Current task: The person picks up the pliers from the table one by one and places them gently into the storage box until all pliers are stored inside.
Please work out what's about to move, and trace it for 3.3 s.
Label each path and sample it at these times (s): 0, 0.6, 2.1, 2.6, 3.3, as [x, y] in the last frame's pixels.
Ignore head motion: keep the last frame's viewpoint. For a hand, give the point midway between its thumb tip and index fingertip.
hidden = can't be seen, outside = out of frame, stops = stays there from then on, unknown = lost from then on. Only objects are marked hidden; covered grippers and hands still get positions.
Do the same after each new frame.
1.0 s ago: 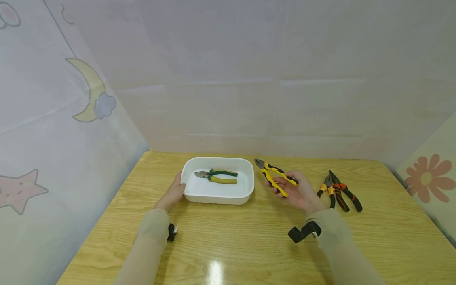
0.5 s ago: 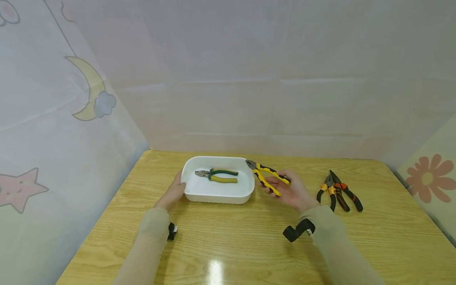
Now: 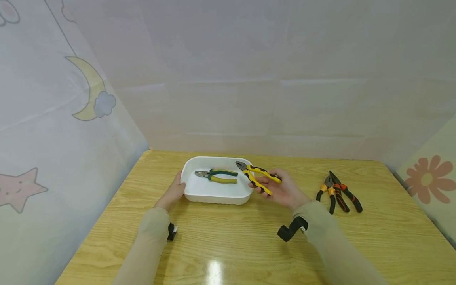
yellow-handled pliers with black accents: [253, 172] [242, 171] [227, 175] [221, 182] [216, 183]
right hand: [267, 176] [257, 176] [239, 177] [234, 179] [225, 179]

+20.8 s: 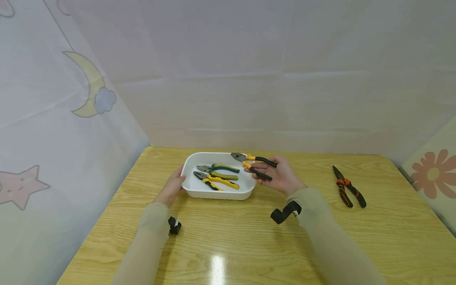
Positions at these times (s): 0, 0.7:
black-handled pliers with orange collars: [249, 162] [240, 162]
right hand: [264, 164] [254, 163]

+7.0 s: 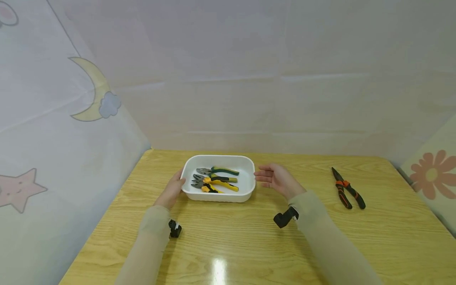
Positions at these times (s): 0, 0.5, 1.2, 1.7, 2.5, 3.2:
right hand: [266, 167] [270, 169] [274, 173] [279, 174] [287, 176] [293, 178]

